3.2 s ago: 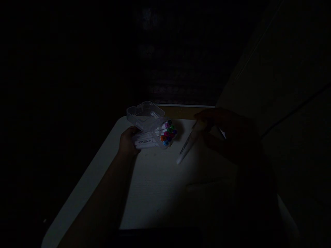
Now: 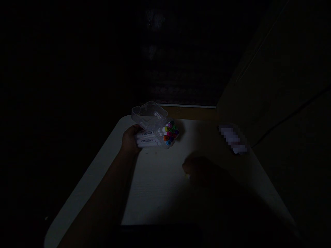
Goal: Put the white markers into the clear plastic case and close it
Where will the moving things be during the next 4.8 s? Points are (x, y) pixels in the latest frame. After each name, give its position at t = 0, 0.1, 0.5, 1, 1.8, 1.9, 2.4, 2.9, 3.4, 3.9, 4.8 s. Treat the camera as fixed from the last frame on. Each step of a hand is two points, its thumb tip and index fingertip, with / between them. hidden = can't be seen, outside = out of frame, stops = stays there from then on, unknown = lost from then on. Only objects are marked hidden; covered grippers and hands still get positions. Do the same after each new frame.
clear plastic marker case: (155, 134) (155, 134) (154, 135) (154, 135) (153, 135) (154, 136) (153, 135) (159, 138) (169, 128) (174, 131) (174, 130)
white marker with yellow cap: (188, 176) (189, 167) (203, 133) (202, 125) (161, 135) (160, 136) (158, 137) hidden hidden hidden hidden
right hand: (193, 177)/(190, 176) (194, 170)/(189, 167) (210, 128)/(205, 123) (223, 124)/(219, 114) (171, 139)/(165, 133) (170, 141)/(163, 134) (175, 141)/(166, 125) (171, 152)/(169, 121) (172, 144)/(177, 115) (177, 139)/(183, 115) (174, 141)/(192, 105)

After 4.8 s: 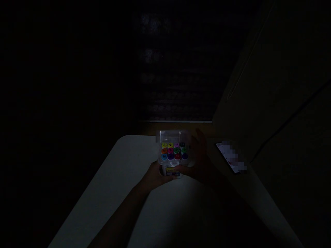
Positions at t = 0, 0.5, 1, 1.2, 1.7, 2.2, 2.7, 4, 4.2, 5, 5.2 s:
right hand: (174, 167)/(189, 133) (172, 166)/(169, 149) (171, 164)/(169, 151) (172, 163)/(170, 151) (175, 164)/(170, 151) (177, 164)/(170, 152) (177, 165)/(170, 151) (177, 159)/(171, 153) (177, 159)/(171, 153) (177, 161)/(171, 154) (179, 161)/(173, 153)

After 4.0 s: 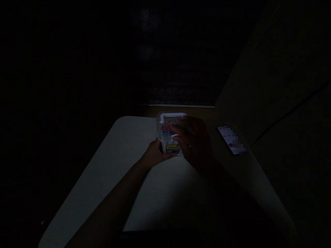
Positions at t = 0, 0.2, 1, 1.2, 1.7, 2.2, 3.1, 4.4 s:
left hand: (175, 154)/(170, 144) (176, 154)/(170, 146) (176, 154)/(170, 137) (176, 154)/(171, 136) (177, 157)/(174, 137) stops
right hand: (176, 135)/(170, 128) (176, 136)/(170, 128) (177, 137)/(170, 129) (179, 137)/(172, 129) (182, 139)/(176, 130) stops

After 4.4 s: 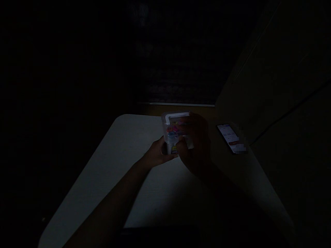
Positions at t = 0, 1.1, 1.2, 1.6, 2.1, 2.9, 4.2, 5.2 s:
bunch of white markers: hidden hidden hidden hidden hidden hidden (181, 138) (172, 130)
right hand: (183, 139)/(177, 131) (184, 142)/(175, 131) (184, 143)/(174, 131) (182, 139)/(173, 128) (185, 131)/(180, 119) (184, 144)/(178, 122) (196, 123)/(192, 107) (196, 119)/(189, 116)

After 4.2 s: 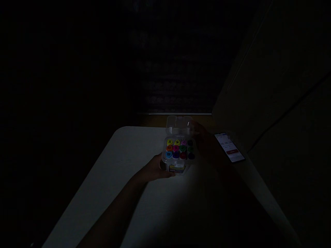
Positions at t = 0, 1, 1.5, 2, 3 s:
clear plastic marker case: (178, 149) (171, 143) (167, 144) (164, 143) (164, 146)
bunch of white markers: (179, 149) (171, 142) (167, 142) (164, 141) (165, 144)
left hand: (175, 176)/(176, 158) (166, 155)/(157, 140) (161, 150)/(153, 136) (158, 148)/(149, 135) (157, 152)/(150, 134)
right hand: (194, 135)/(189, 120) (193, 131)/(186, 128) (191, 135)/(185, 133) (187, 137)/(181, 135) (184, 154)/(183, 143)

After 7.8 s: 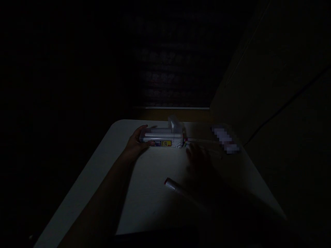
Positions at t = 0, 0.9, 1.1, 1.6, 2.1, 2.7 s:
bunch of white markers: (202, 143) (199, 145) (199, 145) (199, 145) (206, 149) (206, 149)
right hand: (186, 167)/(185, 151) (195, 163)/(190, 146) (196, 154)/(193, 139) (192, 143)/(190, 132) (185, 136)/(181, 134) (183, 140)/(178, 139)

